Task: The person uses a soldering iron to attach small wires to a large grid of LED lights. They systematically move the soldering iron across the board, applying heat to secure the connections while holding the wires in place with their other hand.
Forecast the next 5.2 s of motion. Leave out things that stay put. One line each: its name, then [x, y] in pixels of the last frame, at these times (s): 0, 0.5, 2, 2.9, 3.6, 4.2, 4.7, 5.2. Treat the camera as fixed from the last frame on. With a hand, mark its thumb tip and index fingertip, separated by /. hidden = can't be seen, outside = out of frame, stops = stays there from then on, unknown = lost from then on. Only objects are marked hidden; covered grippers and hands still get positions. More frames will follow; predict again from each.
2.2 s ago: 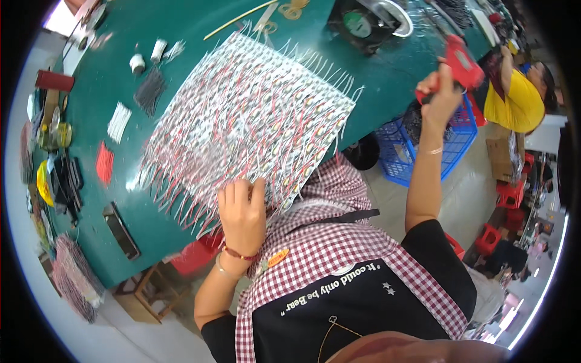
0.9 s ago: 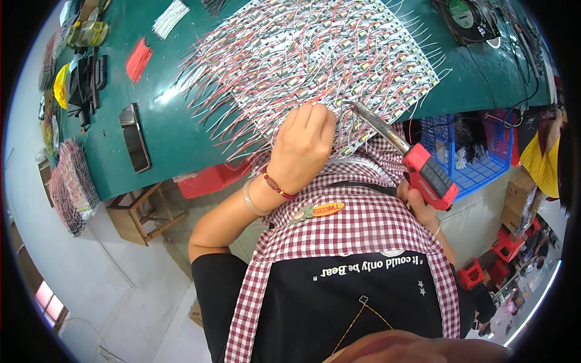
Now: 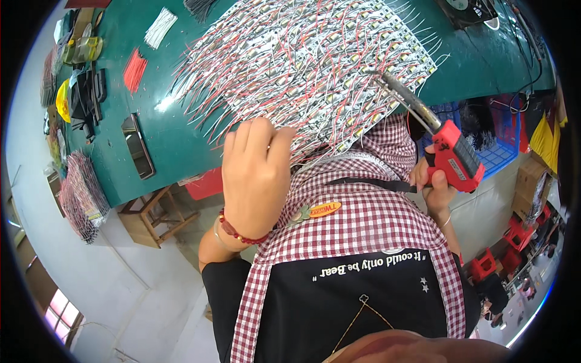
red soldering gun: [448, 147] [456, 143] [455, 135] [454, 128] [455, 126] [455, 125] [455, 124] [445, 134]
left hand: [278, 145]/[290, 134] [321, 145]/[329, 138] [320, 141]/[325, 135] [330, 128]/[335, 129] [332, 142]/[339, 141] [334, 133]/[338, 133] [328, 138]/[331, 138] [320, 128]/[332, 127]
right hand: [440, 175]/[427, 143] [447, 170]/[434, 140] [447, 163]/[432, 134] [448, 157]/[430, 130] unknown

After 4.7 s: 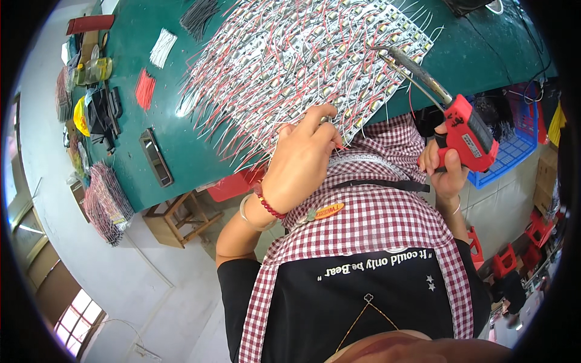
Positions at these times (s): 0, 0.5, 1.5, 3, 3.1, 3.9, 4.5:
red soldering gun: [461, 123] [452, 133] [434, 151] [438, 145] [439, 143] [426, 148] [427, 155]
left hand: [329, 142]/[332, 143] [322, 133]/[332, 132] [319, 129]/[329, 114] [312, 131]/[317, 107] [309, 131]/[314, 106] [314, 129]/[324, 114] [324, 127]/[323, 113]

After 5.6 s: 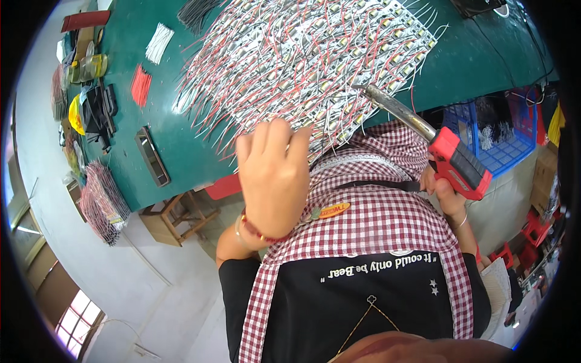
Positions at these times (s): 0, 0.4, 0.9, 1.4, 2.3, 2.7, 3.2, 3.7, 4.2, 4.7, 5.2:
red soldering gun: [448, 153] [464, 148] [468, 145] [469, 144] [470, 142] [470, 143] [467, 145] [464, 148] [445, 158] [438, 157] [430, 157]
short red wire: hidden hidden hidden hidden [360, 145] [361, 143] [356, 136] [355, 143] [351, 114] [344, 110] [343, 108]
left hand: [298, 143]/[309, 129] [338, 149]/[346, 142] [340, 152]/[345, 143] [339, 155]/[340, 151] [346, 148]/[351, 144] [349, 146]/[353, 143] [345, 141]/[349, 136] [344, 142]/[349, 140] [334, 125]/[345, 117] [324, 125]/[339, 112] [324, 126]/[338, 111]
right hand: [434, 182]/[427, 164] [451, 179]/[441, 141] [455, 175]/[443, 140] stops

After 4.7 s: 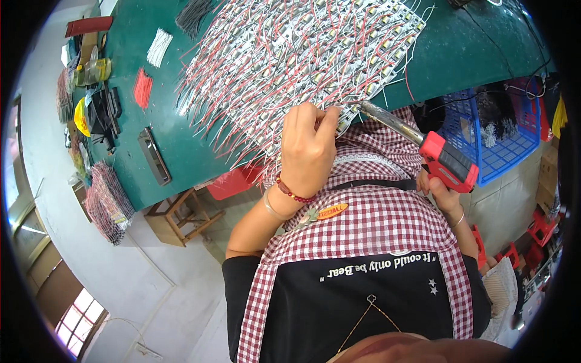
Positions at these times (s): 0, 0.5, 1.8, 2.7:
right hand: [428, 180]/[421, 167] [419, 181]/[417, 181] [415, 185]/[415, 178] [427, 183]/[425, 181]

